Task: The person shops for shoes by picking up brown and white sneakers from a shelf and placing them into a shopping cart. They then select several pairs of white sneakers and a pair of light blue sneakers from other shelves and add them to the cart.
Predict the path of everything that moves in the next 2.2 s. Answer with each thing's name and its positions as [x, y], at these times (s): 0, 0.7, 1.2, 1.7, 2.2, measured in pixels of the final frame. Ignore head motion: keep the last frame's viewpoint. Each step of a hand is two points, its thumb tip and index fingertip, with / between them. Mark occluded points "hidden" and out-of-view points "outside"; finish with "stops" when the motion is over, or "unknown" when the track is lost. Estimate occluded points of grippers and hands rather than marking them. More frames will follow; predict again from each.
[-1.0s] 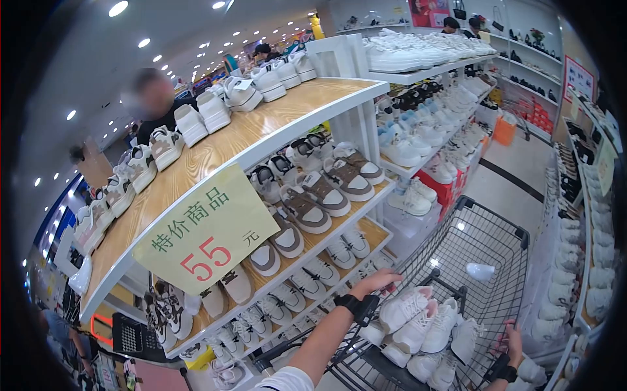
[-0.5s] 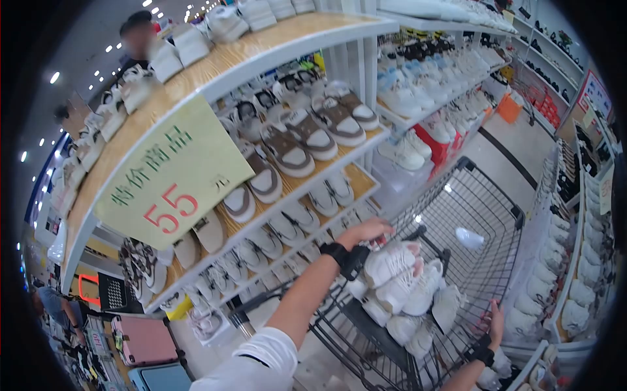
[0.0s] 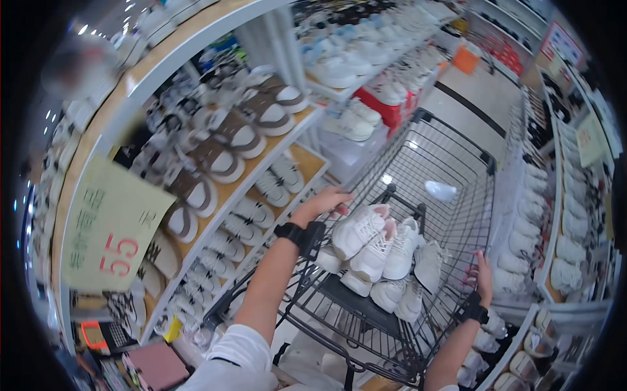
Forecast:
black wire shopping cart: [404, 235] [430, 186] [429, 171] [460, 161] [480, 160]
left hand: [354, 199]/[352, 199] [377, 162]/[372, 161] [392, 150]/[388, 152] [416, 135]/[410, 137] [435, 125]/[429, 122]
right hand: [482, 253]/[476, 255] [494, 217]/[487, 222] [501, 206]/[495, 211] [514, 187]/[509, 192] [521, 174]/[520, 176]

